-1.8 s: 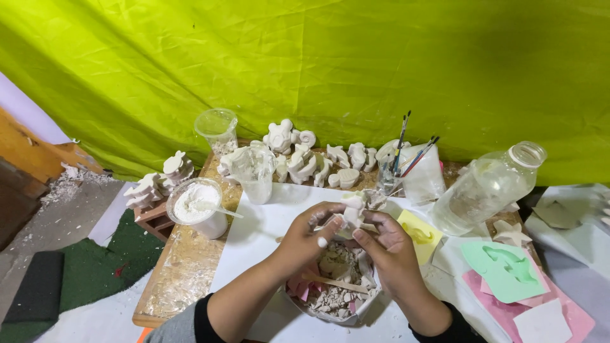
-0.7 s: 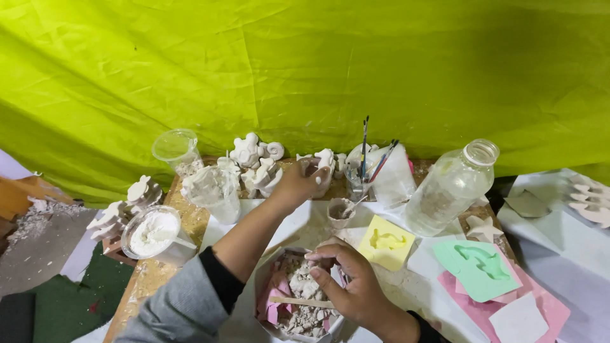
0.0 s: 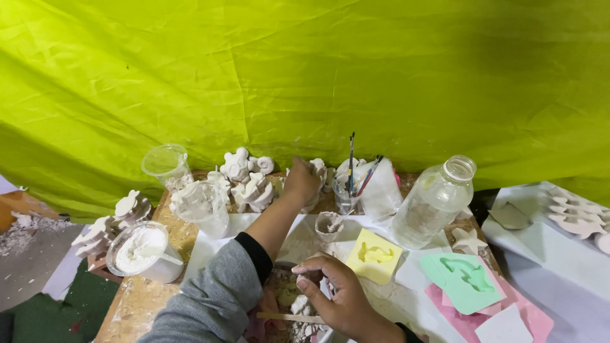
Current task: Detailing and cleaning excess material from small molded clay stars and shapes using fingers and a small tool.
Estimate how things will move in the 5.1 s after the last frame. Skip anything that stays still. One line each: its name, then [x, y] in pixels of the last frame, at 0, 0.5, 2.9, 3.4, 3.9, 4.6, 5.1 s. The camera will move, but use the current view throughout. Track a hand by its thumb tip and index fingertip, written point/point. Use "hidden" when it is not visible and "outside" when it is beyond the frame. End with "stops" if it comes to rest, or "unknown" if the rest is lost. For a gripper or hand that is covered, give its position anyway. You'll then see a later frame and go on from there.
white paper square: hidden hidden hidden hidden hidden [537, 318] [307, 283]
right hand: [302, 284]/[295, 273] [307, 284]/[303, 274] outside outside outside [554, 333]/[556, 308] [319, 286]/[322, 258]

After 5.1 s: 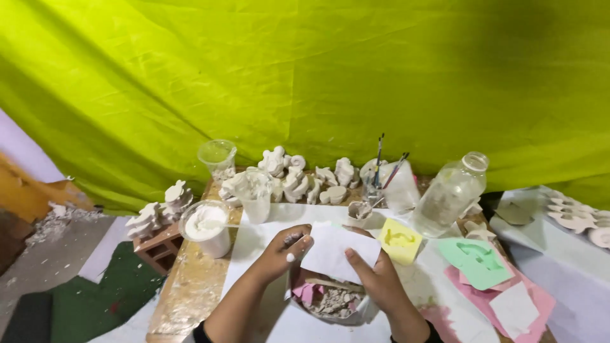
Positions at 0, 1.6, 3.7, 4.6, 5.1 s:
green silicone shell mold: hidden [330, 245] [321, 240] [330, 217] [333, 221]
white paper square: [339, 252] [350, 265] hidden hidden hidden
white plaster scallop shell: hidden hidden [321, 241] [328, 218] [335, 223]
left hand: [309, 241]/[307, 247] [309, 243]/[306, 247] [293, 216]/[299, 226] [298, 201]/[309, 206] [313, 212]/[312, 213]
right hand: [350, 254]/[350, 232] [381, 259]/[386, 252] unknown

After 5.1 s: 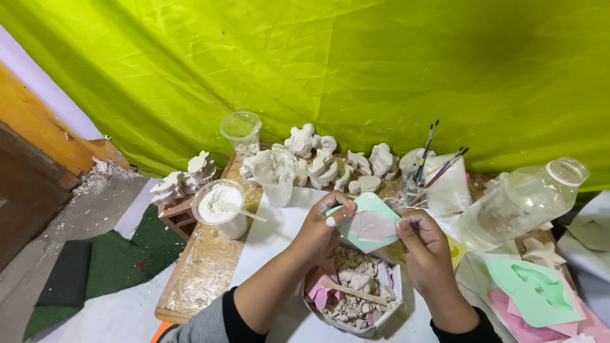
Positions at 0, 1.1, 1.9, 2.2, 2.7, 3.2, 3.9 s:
green silicone shell mold: [370, 223] [369, 217] [385, 217] [383, 226] [385, 223] [395, 226] [392, 228]
white plaster scallop shell: [372, 226] [367, 224] [366, 225] [355, 214] [336, 198] [349, 209] [350, 213]
left hand: [349, 208]/[347, 209] [345, 200]/[343, 207] [371, 250]/[368, 207] [357, 228]/[358, 197] [315, 190]/[346, 187] [333, 202]/[354, 197] [338, 205]/[361, 199]
right hand: [402, 226]/[398, 225] [401, 220]/[395, 221] [407, 218]/[400, 219] [415, 215]/[402, 213] [404, 224]/[394, 204] [398, 231]/[412, 214] [388, 229]/[400, 215]

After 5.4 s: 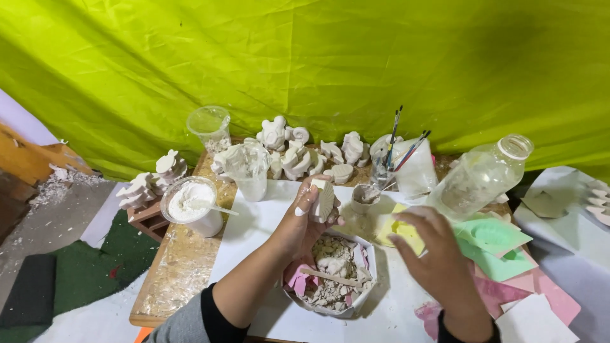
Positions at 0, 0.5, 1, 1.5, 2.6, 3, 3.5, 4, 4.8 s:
white plaster scallop shell: [322, 199] [313, 197] [321, 203] [329, 211] [324, 212] stops
wooden popsicle stick: [331, 277] [339, 249] [347, 221] [343, 217] [332, 220] [333, 219] [331, 219] [324, 228] [332, 224]
left hand: [315, 188]/[330, 178] [298, 180]/[321, 174] [313, 187]/[329, 182] [331, 201]/[340, 196] [327, 200]/[335, 196] [327, 201]/[336, 196] [326, 203]/[334, 198] [322, 196]/[331, 193] [319, 198]/[331, 200]
right hand: [392, 242]/[398, 218] [335, 287]/[329, 276] [352, 231]/[350, 212] [354, 232]/[349, 222] [349, 236]/[341, 226] [350, 236]/[336, 223] [349, 237]/[335, 223] [348, 242]/[334, 232] [352, 239]/[340, 229]

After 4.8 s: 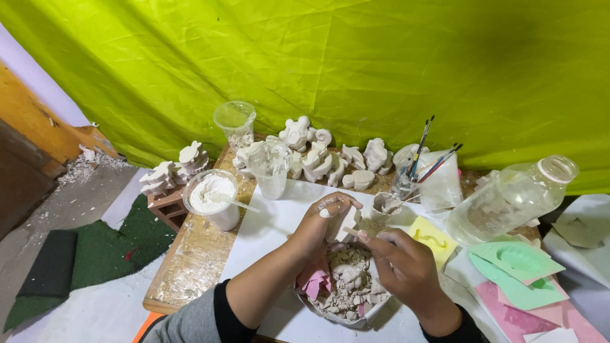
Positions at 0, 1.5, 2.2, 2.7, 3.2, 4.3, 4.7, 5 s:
white plaster scallop shell: [345, 222] [349, 238] [352, 221] [358, 220] [360, 225] [358, 226] [356, 228] [353, 228]
wooden popsicle stick: [356, 233] [357, 240] [376, 222] [373, 220] [378, 219] [370, 222] [372, 220] [368, 224]
left hand: [343, 205]/[355, 209] [355, 218]/[365, 229] [352, 223]/[366, 206] [348, 203]/[372, 197] [340, 195]/[377, 203] [333, 193]/[375, 204] [333, 192]/[373, 209] [332, 191]/[371, 208]
right hand: [376, 251]/[364, 240] [372, 255]/[364, 244] [386, 238]/[385, 226] [383, 241]/[374, 226] [386, 242]/[373, 221] [383, 240]/[372, 226] [392, 244]/[372, 223] [388, 244]/[369, 225]

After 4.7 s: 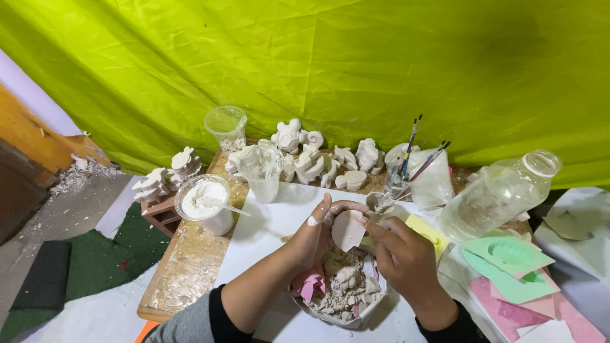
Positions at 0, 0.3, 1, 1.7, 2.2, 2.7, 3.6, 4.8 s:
white plaster scallop shell: [348, 230] [345, 229] [339, 216] [338, 211] [340, 214] [343, 216] [338, 217] [346, 234]
wooden popsicle stick: [364, 221] [360, 224] [348, 230] [342, 233] [348, 229] [338, 234] [352, 222] [346, 228]
left hand: [324, 194]/[365, 209] [323, 193]/[363, 209] [308, 184]/[350, 189] [306, 184]/[345, 185] [309, 186]/[350, 188] [313, 188]/[353, 193] [308, 186]/[345, 192] [324, 192]/[370, 202]
right hand: [384, 243]/[364, 224] [381, 244]/[360, 225] [371, 249]/[355, 233] [367, 249]/[351, 234] [368, 249]/[351, 235] [364, 252]/[345, 235] [370, 245]/[357, 230] [370, 245]/[352, 229]

